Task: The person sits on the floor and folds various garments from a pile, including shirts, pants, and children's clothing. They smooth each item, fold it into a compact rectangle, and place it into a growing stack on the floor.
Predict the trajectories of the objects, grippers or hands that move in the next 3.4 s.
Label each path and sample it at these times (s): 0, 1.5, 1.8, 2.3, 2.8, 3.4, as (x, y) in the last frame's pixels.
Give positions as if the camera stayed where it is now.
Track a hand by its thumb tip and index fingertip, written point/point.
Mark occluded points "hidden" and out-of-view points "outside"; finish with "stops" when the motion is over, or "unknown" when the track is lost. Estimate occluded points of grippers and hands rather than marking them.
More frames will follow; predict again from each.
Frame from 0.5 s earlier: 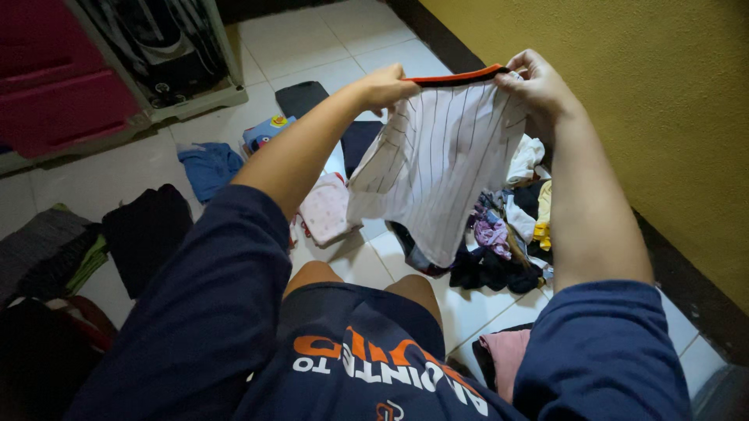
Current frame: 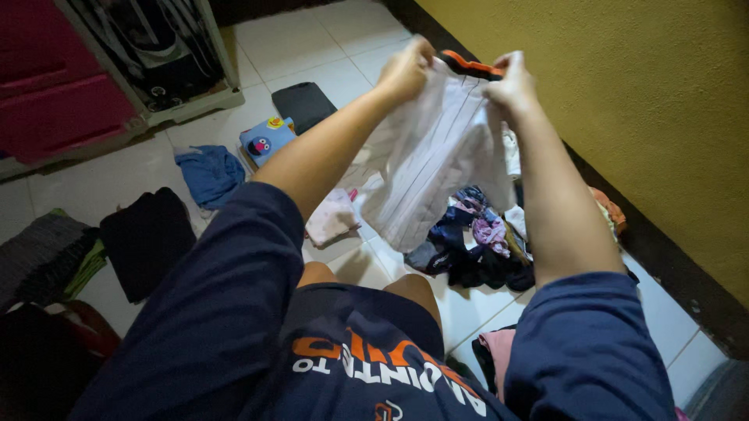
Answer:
white pinstriped baseball jersey: (440, 152) (439, 141) (446, 138) (432, 104) (422, 137) (425, 130)
left hand: (421, 72)/(430, 59) (399, 114)/(377, 99) (401, 89)/(389, 85) (390, 37)/(405, 23) (399, 117)/(398, 92) (395, 66)/(400, 69)
right hand: (487, 90)/(501, 67) (525, 72)/(516, 58) (535, 63)/(528, 50) (537, 64)/(535, 59) (538, 55)/(528, 58) (475, 82)/(458, 75)

